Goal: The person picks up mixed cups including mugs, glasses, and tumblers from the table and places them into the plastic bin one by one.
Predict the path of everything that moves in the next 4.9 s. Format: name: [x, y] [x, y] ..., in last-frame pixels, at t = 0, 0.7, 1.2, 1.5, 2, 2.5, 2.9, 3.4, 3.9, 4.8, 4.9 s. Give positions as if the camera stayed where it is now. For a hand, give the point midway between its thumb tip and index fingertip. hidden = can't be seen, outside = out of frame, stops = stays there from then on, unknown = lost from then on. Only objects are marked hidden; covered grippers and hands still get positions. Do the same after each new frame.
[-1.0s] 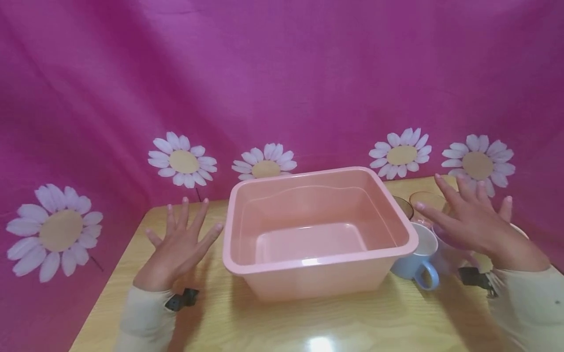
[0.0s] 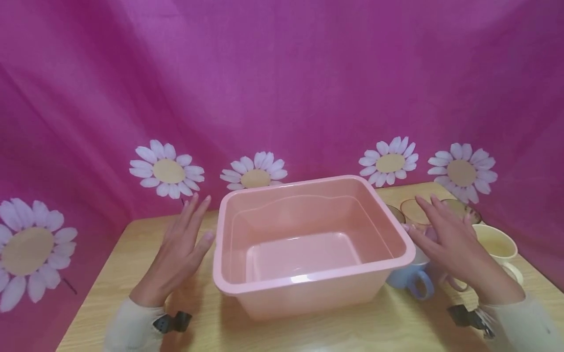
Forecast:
left hand: [219, 214] [230, 222] [232, 224] [234, 225] [234, 225] [233, 224] [233, 224] [233, 224] [234, 224] [235, 228] [235, 229]
right hand: [409, 211] [428, 225] [432, 239] [440, 249] [438, 265] [428, 264] [426, 265] [420, 267] [418, 266] [421, 274] [422, 275]

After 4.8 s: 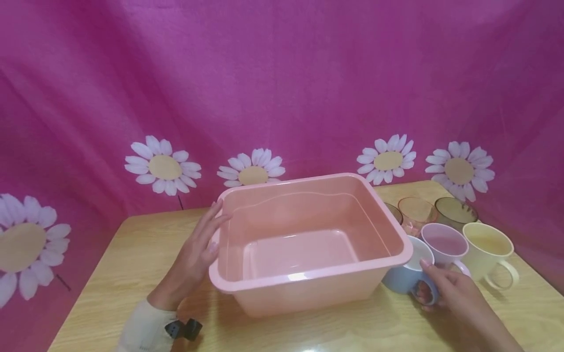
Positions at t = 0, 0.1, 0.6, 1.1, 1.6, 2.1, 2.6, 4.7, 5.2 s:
blue mug with white interior: [409, 268] [408, 267] [409, 270] [410, 273] [408, 274] [415, 263] [422, 255] [446, 205] [423, 187]
right hand: [418, 272] [419, 273] [424, 275] [427, 275] [427, 274] [430, 271] [434, 267] [471, 225] unknown

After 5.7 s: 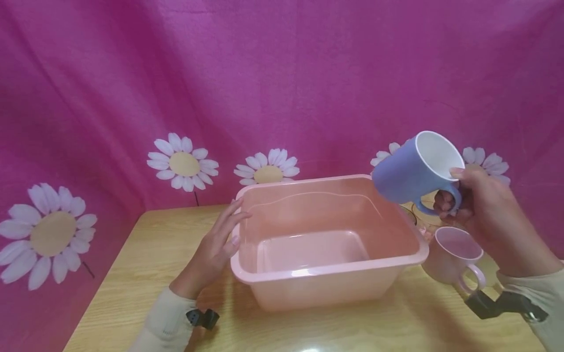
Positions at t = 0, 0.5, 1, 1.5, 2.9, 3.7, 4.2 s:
blue mug with white interior: [417, 168] [391, 170] [359, 173] [338, 176] [310, 174] [294, 181] [281, 192]
right hand: [444, 180] [416, 179] [386, 177] [364, 180] [334, 174] [317, 176] [305, 180]

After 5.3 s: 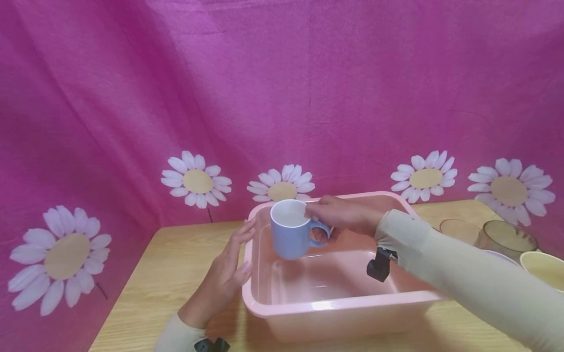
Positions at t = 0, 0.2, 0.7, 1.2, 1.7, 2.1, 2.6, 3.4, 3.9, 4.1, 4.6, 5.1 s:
blue mug with white interior: [291, 229] [291, 230] [293, 234] [294, 242] [294, 249] [294, 252] [294, 255] [295, 260] [295, 260] [294, 259] [290, 259] [288, 259]
right hand: [313, 221] [311, 222] [307, 223] [310, 232] [306, 236] [311, 244] [313, 247] [315, 250] [314, 252] [313, 250] [310, 251] [310, 255]

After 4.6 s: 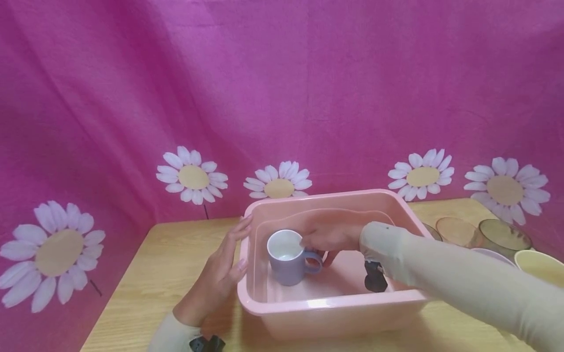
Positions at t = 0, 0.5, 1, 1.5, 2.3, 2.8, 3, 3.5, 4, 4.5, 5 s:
right hand: [306, 249] [306, 253] [301, 255] [302, 256] [299, 255] [304, 250] [305, 246] [305, 230] [306, 222] [301, 214] [300, 206]

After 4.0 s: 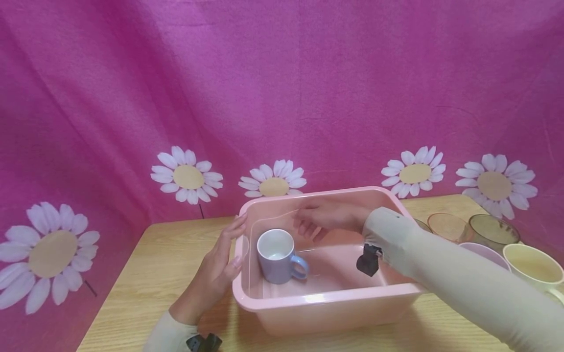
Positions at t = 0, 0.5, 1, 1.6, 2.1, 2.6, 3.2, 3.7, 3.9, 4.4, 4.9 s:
right hand: [300, 220] [295, 211] [294, 204] [300, 198] [305, 189] [315, 183] [338, 183] [367, 187] [378, 186] [409, 186] [437, 194]

